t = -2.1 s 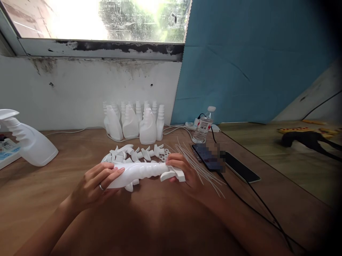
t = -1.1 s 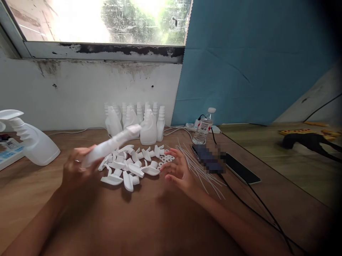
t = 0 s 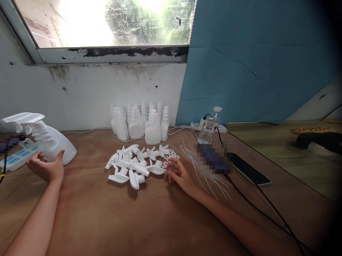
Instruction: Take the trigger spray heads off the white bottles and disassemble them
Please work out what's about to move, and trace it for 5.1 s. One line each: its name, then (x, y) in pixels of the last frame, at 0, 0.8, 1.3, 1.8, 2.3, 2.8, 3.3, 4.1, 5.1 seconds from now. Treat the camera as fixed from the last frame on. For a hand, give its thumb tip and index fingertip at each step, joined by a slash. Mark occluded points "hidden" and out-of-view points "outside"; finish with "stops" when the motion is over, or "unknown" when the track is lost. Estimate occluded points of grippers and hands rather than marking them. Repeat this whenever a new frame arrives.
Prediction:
white spray bottle with trigger head: (49, 142) (59, 145) stops
white trigger spray head: (139, 168) (141, 170) (150, 174) (158, 178) stops
thin translucent dip tube: hidden hidden hidden hidden hidden hidden hidden (198, 156) (188, 160)
small white ring washer: hidden (167, 163) (171, 168) (160, 172) (157, 174) (157, 176) hidden hidden hidden
left hand: (67, 152)/(43, 157) (135, 174)/(139, 166) (142, 180)/(145, 174) (155, 183)/(159, 175) (154, 182)/(161, 180) (155, 182)/(160, 182) (152, 182)/(158, 182) (154, 183)/(155, 178) (155, 182)/(156, 177)
right hand: (168, 172)/(168, 161) (170, 173)/(166, 174) (169, 168)/(171, 170) (168, 179)/(159, 174) (166, 182)/(158, 177) (166, 182)/(156, 180) (186, 157)/(185, 158) (199, 148)/(200, 151) (202, 148)/(199, 150)

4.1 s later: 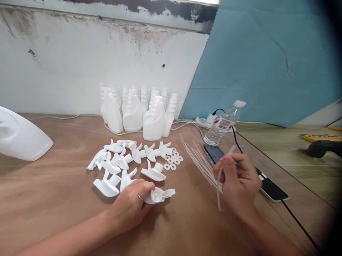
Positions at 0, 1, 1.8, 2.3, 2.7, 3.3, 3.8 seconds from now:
thin translucent dip tube: (221, 169) (206, 174) (207, 173) (208, 172) (204, 177) (207, 174) (213, 179)
right hand: (225, 158)/(222, 162) (231, 159)/(225, 161) (234, 161)/(228, 163) (235, 162)/(228, 164) (172, 187)/(168, 187) (166, 188)/(162, 192) (169, 189)/(164, 192)

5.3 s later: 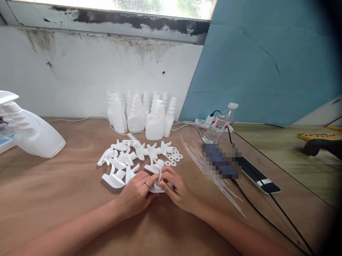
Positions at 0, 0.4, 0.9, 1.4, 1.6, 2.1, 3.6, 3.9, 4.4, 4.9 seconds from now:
white trigger spray head: (157, 186) (161, 183) (183, 165) (191, 162) (190, 162) (200, 157) (176, 142) (173, 145) (172, 146) (174, 149)
white plastic bottle: (155, 122) (155, 122) (156, 123) (131, 106) (132, 108) (141, 126) (171, 187) (165, 187) (163, 188) (165, 191)
thin translucent dip tube: (150, 154) (155, 138) (187, 125) (182, 128) (176, 129) (174, 139) hidden hidden hidden hidden
left hand: (159, 193)/(163, 178) (146, 139)/(145, 132) (154, 131)/(150, 123) (120, 112)/(120, 100) (118, 112)/(122, 101) (129, 124)/(135, 116) (171, 165)/(172, 130) (168, 148)/(176, 137) (168, 148)/(174, 138) (171, 150)/(175, 141)
right hand: (161, 184)/(159, 185) (163, 185)/(162, 178) (183, 165)/(187, 154) (191, 163)/(190, 153) (190, 164)/(188, 154) (196, 158)/(200, 141) (166, 161)/(174, 137) (174, 164)/(160, 160) (159, 166)/(158, 156) (163, 164)/(159, 159)

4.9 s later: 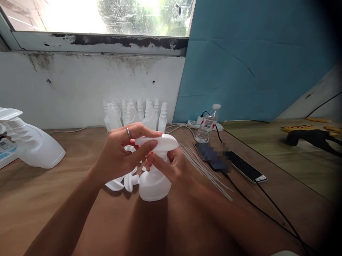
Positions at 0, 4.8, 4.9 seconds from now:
white trigger spray head: (159, 144) (14, 119) (14, 119)
white plastic bottle: (155, 179) (48, 152) (48, 152)
left hand: (157, 145)/(160, 138) (156, 185)/(160, 174) (156, 187)/(161, 176)
right hand: (151, 157)/(150, 155) (170, 211)/(164, 203) (166, 184)/(159, 180)

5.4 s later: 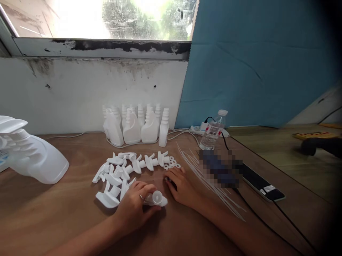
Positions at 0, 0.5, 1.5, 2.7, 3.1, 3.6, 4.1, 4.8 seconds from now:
small white ring washer: (165, 179) (163, 182) (156, 194) stops
left hand: (157, 205)/(156, 191) (159, 206)/(157, 197) (158, 204)/(158, 189) (157, 201)/(156, 199) (156, 201)/(153, 197) (156, 201)/(153, 197) (156, 202)/(152, 198) (157, 202)/(156, 200)
right hand: (169, 180)/(164, 179) (166, 184)/(163, 184) (164, 202)/(158, 198) (167, 212)/(165, 216) (169, 201)/(172, 203) (157, 249)/outside outside (159, 202)/(156, 196)

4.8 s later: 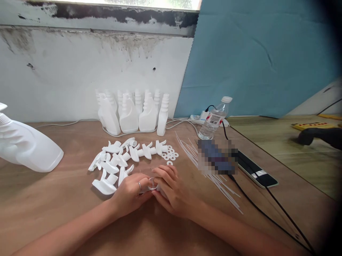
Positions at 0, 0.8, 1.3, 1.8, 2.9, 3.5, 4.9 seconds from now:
white plastic bottle: (162, 116) (162, 116) (162, 116) (162, 116) (162, 116) (162, 116) (160, 126)
thin translucent dip tube: hidden hidden (195, 147) (207, 164) (204, 180) (193, 161) hidden
left hand: (154, 189)/(153, 188) (155, 193)/(154, 184) (155, 192)/(156, 184) (155, 192)/(156, 178) (157, 194)/(156, 181) (158, 195)/(156, 181) (156, 138)/(151, 132)
right hand: (156, 189)/(153, 184) (185, 155)/(184, 156) (193, 148)/(194, 150) (169, 178)/(164, 180) (161, 181)/(161, 190) (161, 182)/(161, 184) unknown

